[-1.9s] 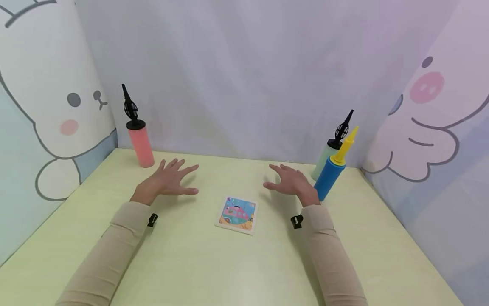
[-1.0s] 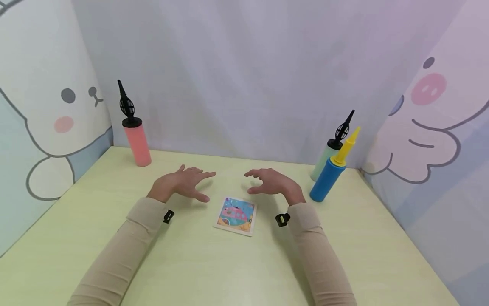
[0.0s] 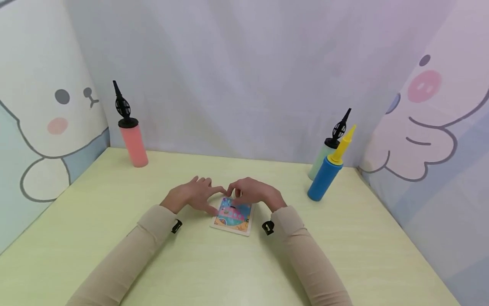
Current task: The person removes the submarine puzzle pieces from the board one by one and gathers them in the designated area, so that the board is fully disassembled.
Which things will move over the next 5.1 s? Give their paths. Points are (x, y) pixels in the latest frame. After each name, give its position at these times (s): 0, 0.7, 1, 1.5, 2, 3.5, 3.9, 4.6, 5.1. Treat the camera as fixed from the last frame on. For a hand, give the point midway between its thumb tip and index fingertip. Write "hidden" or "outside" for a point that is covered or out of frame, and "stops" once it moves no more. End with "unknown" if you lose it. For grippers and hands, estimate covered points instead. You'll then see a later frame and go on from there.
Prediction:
blue corner puzzle piece with purple markings: (226, 203) (226, 203) (226, 203) (226, 203) (226, 203) (227, 202) (227, 202) (244, 198) (257, 197)
right hand: (229, 203) (228, 205) (227, 206) (226, 207) (226, 207) (229, 204) (228, 202) (246, 196) (260, 194)

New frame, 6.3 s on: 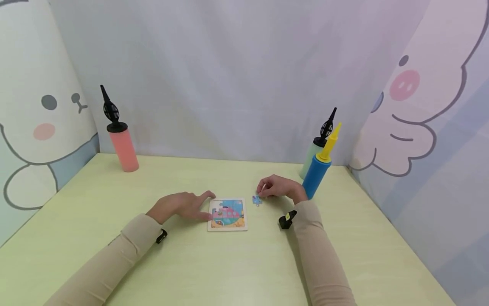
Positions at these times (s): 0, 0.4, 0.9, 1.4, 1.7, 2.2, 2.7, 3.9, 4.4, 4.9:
blue edge puzzle piece with periscope: (227, 203) (227, 203) (227, 203) (227, 203) (227, 203) (227, 204) (227, 203) (227, 201) (228, 199) (242, 191)
right hand: (259, 197) (254, 196) (238, 199) (230, 205) (229, 208) (229, 207) (228, 206) (229, 201) (231, 198) (244, 191)

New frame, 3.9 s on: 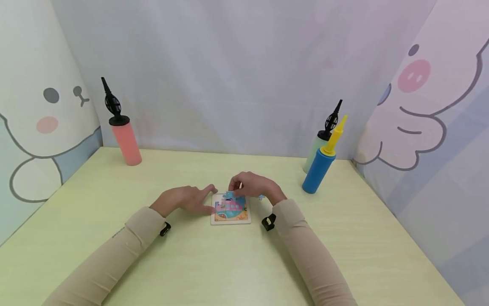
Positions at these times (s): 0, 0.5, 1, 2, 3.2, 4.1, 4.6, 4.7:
blue edge puzzle piece with periscope: (229, 196) (231, 194) (245, 185) (268, 191) (276, 194) stops
right hand: (231, 196) (234, 193) (247, 186) (271, 189) (279, 191) (267, 189) (248, 194) (245, 197)

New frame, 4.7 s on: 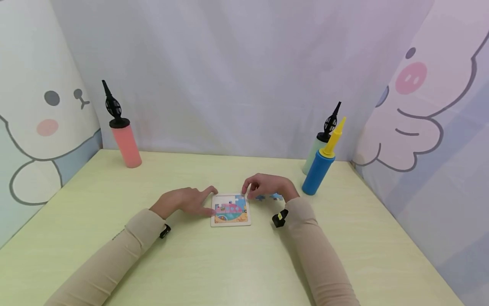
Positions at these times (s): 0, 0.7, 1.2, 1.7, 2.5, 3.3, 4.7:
light blue corner puzzle piece: (240, 200) (240, 200) (240, 200) (240, 201) (241, 199) (248, 193) (285, 194)
right hand: (245, 198) (243, 201) (243, 201) (241, 203) (242, 201) (249, 190) (287, 190)

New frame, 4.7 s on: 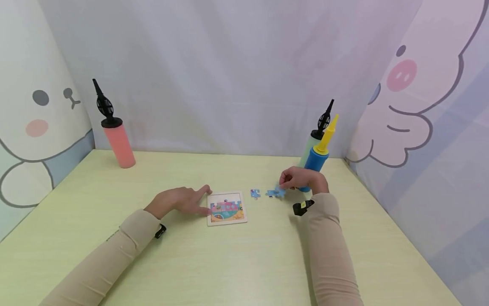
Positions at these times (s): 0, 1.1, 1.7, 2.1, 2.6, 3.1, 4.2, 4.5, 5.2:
right hand: (282, 188) (292, 191) (286, 185) (275, 183) (258, 182) (242, 187) (219, 208) stops

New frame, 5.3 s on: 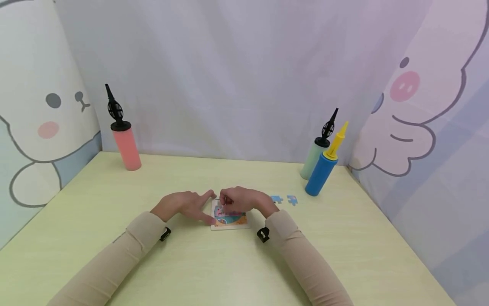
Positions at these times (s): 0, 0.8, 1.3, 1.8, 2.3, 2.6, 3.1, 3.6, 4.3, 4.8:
pink and blue puzzle piece: (219, 210) (226, 202) (242, 197) (252, 200) (259, 210) (260, 213) (260, 213) (260, 214) hidden hidden
right hand: (222, 210) (230, 200) (244, 194) (255, 199) (263, 209) (263, 212) (263, 213) (244, 211) (230, 214) (231, 213)

